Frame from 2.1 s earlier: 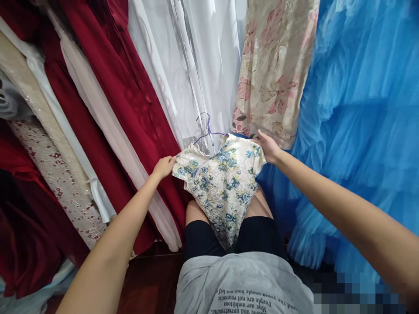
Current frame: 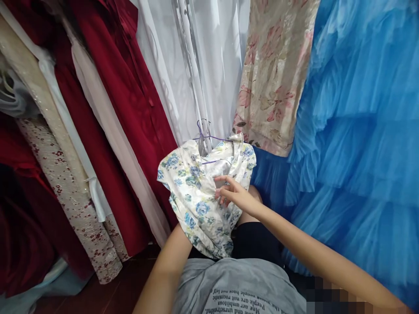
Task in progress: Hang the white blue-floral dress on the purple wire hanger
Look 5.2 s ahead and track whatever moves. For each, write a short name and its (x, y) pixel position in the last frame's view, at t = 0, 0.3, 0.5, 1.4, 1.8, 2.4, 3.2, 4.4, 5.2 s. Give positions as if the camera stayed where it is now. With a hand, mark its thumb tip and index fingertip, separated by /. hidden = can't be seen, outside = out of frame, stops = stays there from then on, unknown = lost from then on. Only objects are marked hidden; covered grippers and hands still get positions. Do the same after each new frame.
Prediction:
white blue-floral dress: (206, 196) (206, 195) (204, 194) (208, 189) (208, 190) (212, 193) (216, 199) (226, 196) (212, 184)
right hand: (218, 192)/(215, 184) (215, 204)/(217, 204) (211, 210)/(212, 208) (217, 208)/(221, 212) (213, 174)/(221, 180) (207, 154)/(211, 160) (236, 188)/(236, 194) (240, 145)/(241, 145) (223, 145)/(224, 146)

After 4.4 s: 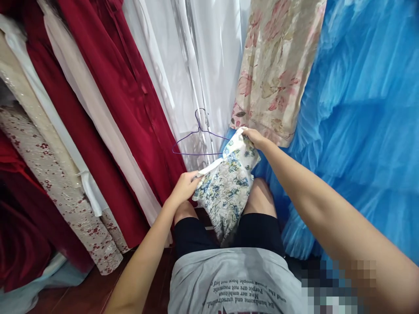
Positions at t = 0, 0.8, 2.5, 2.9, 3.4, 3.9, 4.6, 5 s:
white blue-floral dress: (226, 188) (211, 176) (184, 195) (184, 207) (202, 183) (212, 180) (214, 182) (217, 178)
purple wire hanger: (202, 138) (199, 136) (169, 143) (181, 149) (209, 132) (206, 132) (209, 137) (209, 137)
left hand: (202, 177)/(198, 184) (168, 146)/(169, 145) (173, 122)/(180, 140) (191, 117)/(204, 134) (199, 133)/(210, 139) unknown
right hand: (240, 136)/(241, 135) (222, 136)/(224, 136) (198, 150)/(192, 137) (216, 163)/(215, 145) (233, 153)/(233, 133) (230, 154)/(227, 132) (221, 202)/(226, 201) (224, 208)/(223, 205)

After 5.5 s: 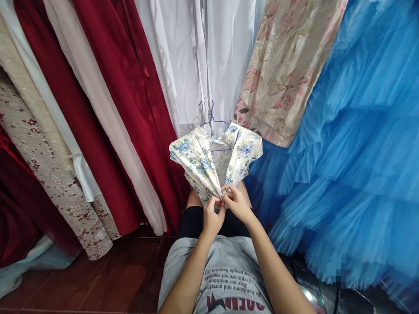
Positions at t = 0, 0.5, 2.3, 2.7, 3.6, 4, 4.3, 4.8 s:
white blue-floral dress: (215, 170) (216, 171) (218, 171) (227, 176) (238, 185) (233, 209) (220, 196) (208, 175)
left hand: (223, 204)/(222, 206) (218, 205)/(219, 206) (172, 156)/(176, 156) (206, 166)/(208, 168) (251, 187)/(254, 185) (232, 193)/(224, 198) (192, 194)/(187, 196) (178, 157)/(174, 157)
right hand: (222, 196)/(222, 192) (217, 197)/(222, 205) (226, 161)/(228, 166) (248, 177)/(245, 176) (214, 210)/(219, 212) (229, 198)/(229, 204) (240, 173)/(242, 176) (229, 143)/(229, 141)

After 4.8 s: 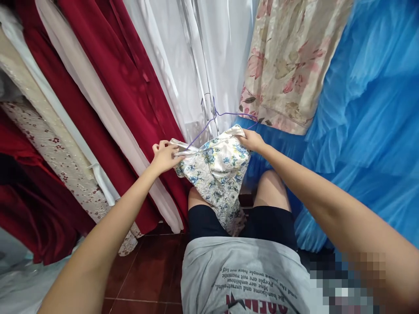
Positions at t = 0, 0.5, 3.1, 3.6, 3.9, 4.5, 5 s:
purple wire hanger: (216, 122) (218, 127) hidden hidden (198, 128) stops
left hand: (185, 157)/(181, 158) (195, 135)/(196, 131) unknown
right hand: (236, 137)/(236, 135) (233, 147)/(232, 149) unknown

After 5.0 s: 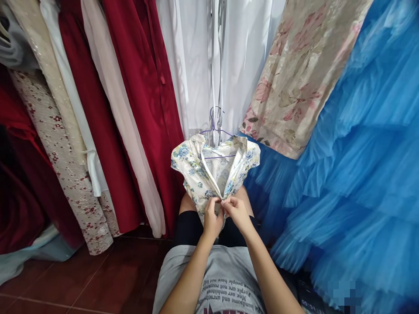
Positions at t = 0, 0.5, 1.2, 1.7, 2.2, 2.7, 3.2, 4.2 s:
white blue-floral dress: (216, 176) (213, 175) (216, 177) (211, 175) (222, 188) (225, 209) (231, 217) (230, 216)
left hand: (221, 205)/(220, 200) (222, 210)/(224, 210) (210, 153)/(212, 145) (168, 130)/(171, 132) (194, 181)/(195, 183) (224, 181)/(227, 184) (222, 201)/(227, 207) (209, 209)/(206, 208)
right hand: (222, 202)/(224, 205) (219, 168)/(223, 172) (218, 144)/(222, 148) (213, 165)/(216, 169) (251, 181)/(246, 186) (226, 190)/(215, 188) (228, 203)/(228, 203) (251, 197)/(253, 200)

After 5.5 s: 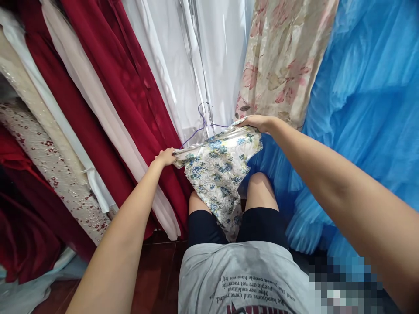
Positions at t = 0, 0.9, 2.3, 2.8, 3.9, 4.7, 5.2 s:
white blue-floral dress: (219, 173) (213, 166) (212, 169) (220, 179) (220, 173) stops
purple wire hanger: (206, 129) (187, 126) (212, 121) (215, 131) stops
left hand: (179, 159)/(178, 157) (173, 136)/(177, 137) (187, 160)/(190, 159) (206, 177)/(204, 175) (227, 205)/(227, 207) (223, 206)/(226, 208) (227, 205)/(228, 208)
right hand: (233, 126)/(236, 128) (220, 117)/(224, 116) (237, 138)/(243, 123) (233, 172)/(229, 162) (228, 197)/(227, 193) (224, 198)/(231, 203) (227, 180)/(227, 184)

